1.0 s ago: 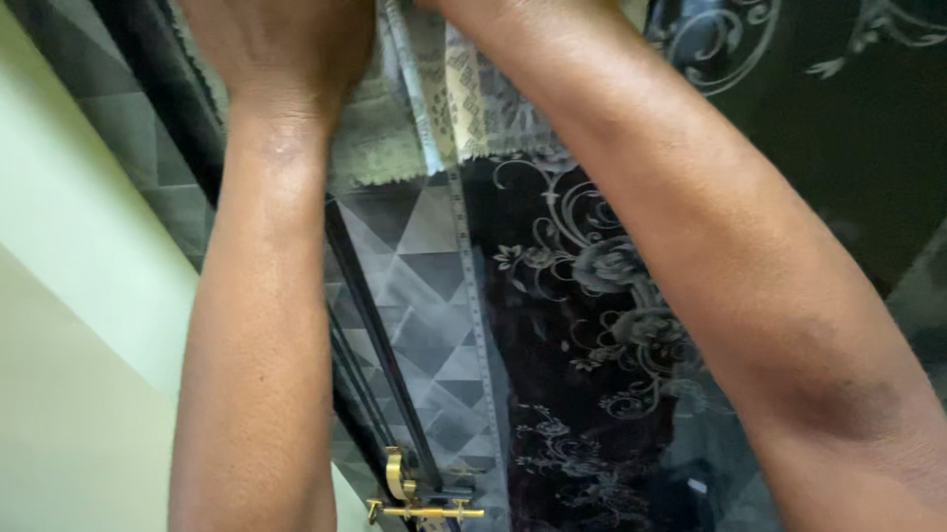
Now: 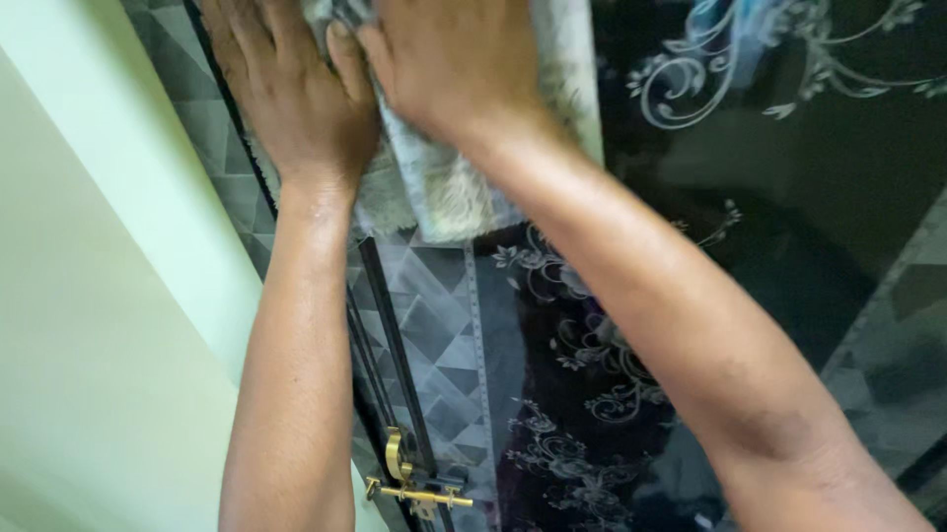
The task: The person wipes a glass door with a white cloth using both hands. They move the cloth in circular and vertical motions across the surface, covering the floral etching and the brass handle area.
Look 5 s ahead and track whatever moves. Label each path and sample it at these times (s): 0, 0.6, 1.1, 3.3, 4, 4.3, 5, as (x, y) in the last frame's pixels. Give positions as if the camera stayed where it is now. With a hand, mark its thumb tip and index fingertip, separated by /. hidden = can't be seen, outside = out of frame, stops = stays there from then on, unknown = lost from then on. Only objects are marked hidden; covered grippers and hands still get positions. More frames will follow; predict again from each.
white patterned cloth: (414, 96) (394, 223) (412, 324) (757, 249) (611, 406) (552, 445) (428, 418)
left hand: (335, 31)/outside (349, 199)/(281, 153) (383, 310)/(334, 283) unknown
right hand: (365, 29)/(390, 4) (369, 212)/(343, 141) (397, 321)/(364, 278) (804, 230)/(881, 148) (633, 413)/(679, 378) (566, 437)/(598, 406) (430, 427)/(420, 394)

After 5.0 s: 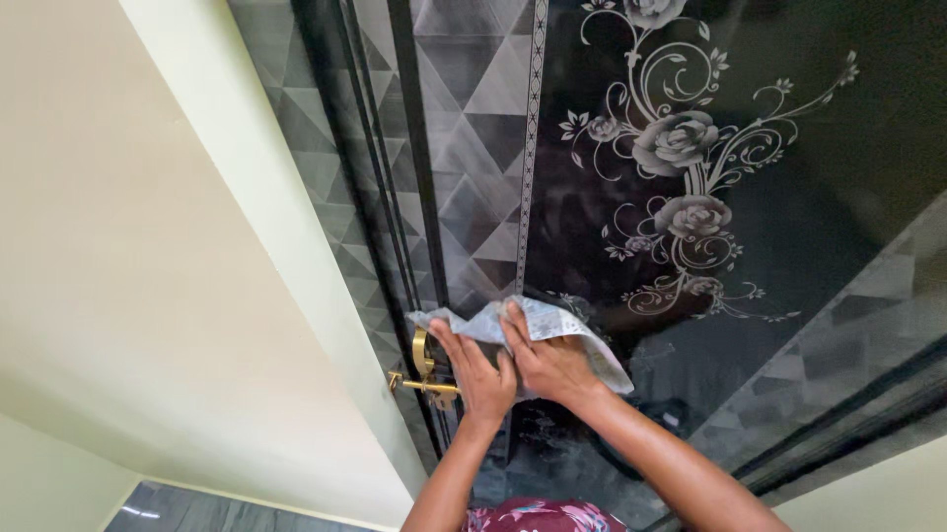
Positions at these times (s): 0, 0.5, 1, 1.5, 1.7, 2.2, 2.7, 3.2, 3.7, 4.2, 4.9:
white patterned cloth: (511, 343) (518, 363) (699, 318) outside outside (886, 414) (770, 409) (655, 360) (542, 360) (504, 376) (580, 398)
left hand: (501, 352)/(456, 326) (515, 351)/(467, 324) (698, 313)/(679, 260) outside outside (904, 395)/outside (785, 408)/(829, 383) (652, 362)/(640, 324) (533, 351)/(493, 327) (496, 357)/(445, 351) (574, 382)/(526, 360)
right hand: (514, 351)/(506, 318) (535, 378)/(509, 348) (728, 318)/(730, 283) outside outside (887, 409)/outside (774, 422)/(840, 401) (666, 366)/(717, 340) (551, 372)/(555, 339) (516, 379)/(494, 351) (601, 394)/(587, 361)

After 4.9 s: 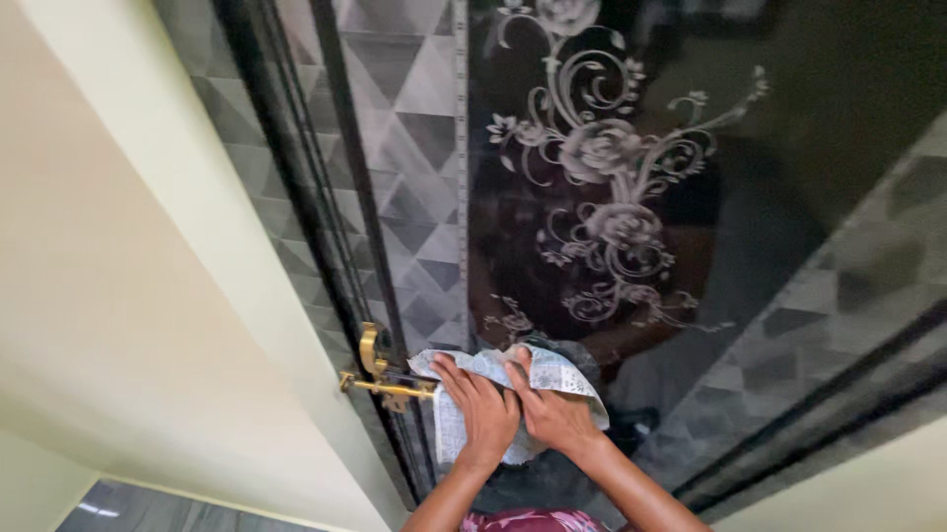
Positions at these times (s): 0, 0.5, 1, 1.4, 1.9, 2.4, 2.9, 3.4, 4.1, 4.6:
white patterned cloth: (506, 399) (623, 378) (930, 287) outside (823, 390) (714, 382) (654, 331) (506, 310) (359, 336) (357, 394)
left hand: (505, 384)/(458, 360) (629, 361)/(590, 315) (941, 273)/outside outside (861, 371)/(921, 335) (759, 382)/(803, 353) (668, 328)/(670, 277) (498, 291)/(443, 249) (338, 344)/(310, 315) (360, 382)/(336, 359)
right hand: (526, 395)/(512, 363) (663, 383)/(697, 349) outside outside (860, 408)/outside (716, 407)/(786, 395) (693, 348)/(781, 334) (538, 313)/(584, 272) (380, 325)/(364, 292) (349, 384)/(321, 364)

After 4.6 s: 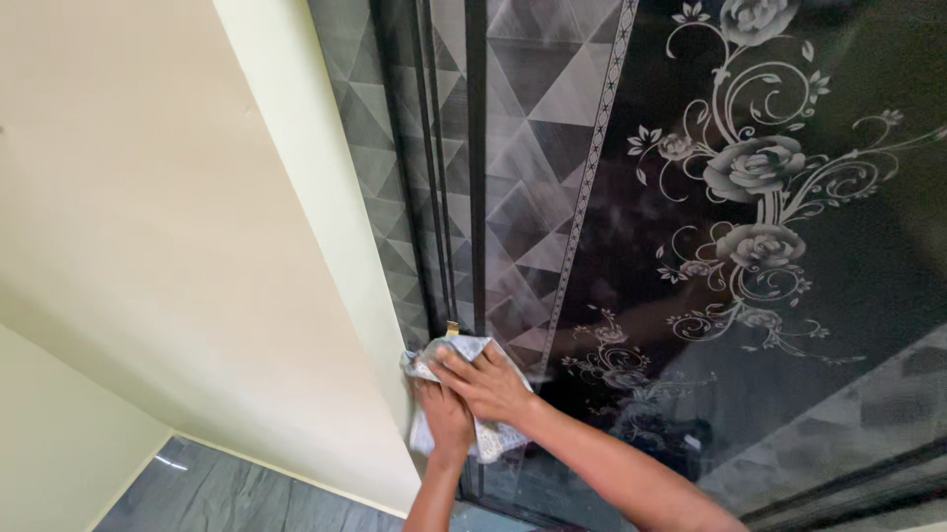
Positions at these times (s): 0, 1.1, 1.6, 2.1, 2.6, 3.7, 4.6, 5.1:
white patterned cloth: (465, 396) (504, 436) (669, 373) (641, 366) (632, 370) (751, 320) (816, 227) outside
left hand: (464, 382)/(442, 356) (499, 451)/(477, 419) (641, 376)/(623, 336) (634, 340)/(628, 304) (635, 338)/(630, 304) (697, 305)/(672, 256) (774, 197)/(729, 126) outside
right hand: (458, 385)/(433, 362) (563, 450)/(543, 416) (725, 382)/(766, 347) (693, 446)/(725, 418) (669, 415)/(668, 396) (800, 332)/(838, 326) (931, 208)/outside outside

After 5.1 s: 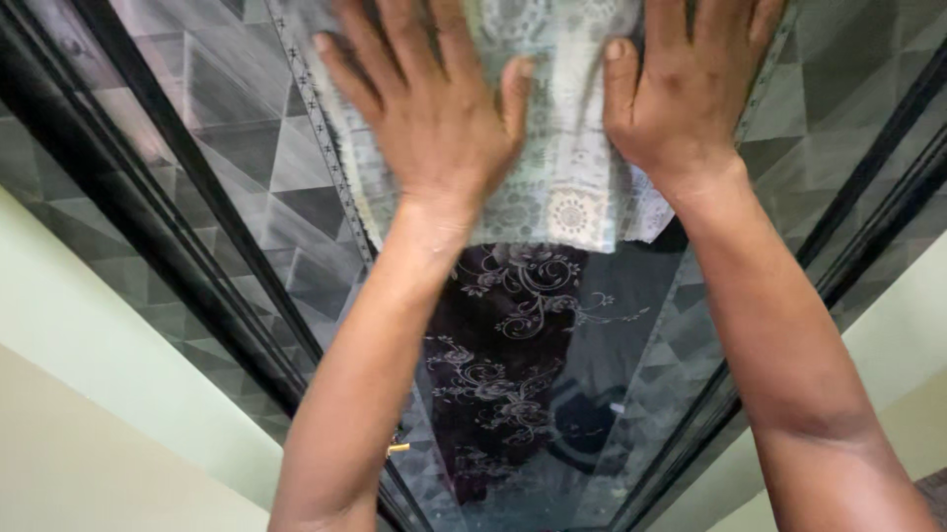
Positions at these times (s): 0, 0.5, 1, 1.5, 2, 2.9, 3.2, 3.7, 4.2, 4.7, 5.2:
white patterned cloth: (550, 103) (696, 115) (896, 85) outside outside (871, 327) (806, 359) (708, 369) (576, 343) (406, 352) (322, 381)
left hand: (520, 53)/outside (716, 128)/(694, 21) (938, 75)/outside outside outside (862, 348)/(902, 306) (802, 371)/(852, 339) (705, 379)/(743, 346) (579, 349)/(602, 316) (435, 346)/(354, 324) (355, 375)/(311, 350)
right hand: (607, 51)/outside (785, 62)/outside outside outside outside (892, 303)/outside (819, 352)/(867, 323) (698, 361)/(731, 327) (587, 339)/(625, 301) (430, 340)/(425, 301) (320, 374)/(300, 341)

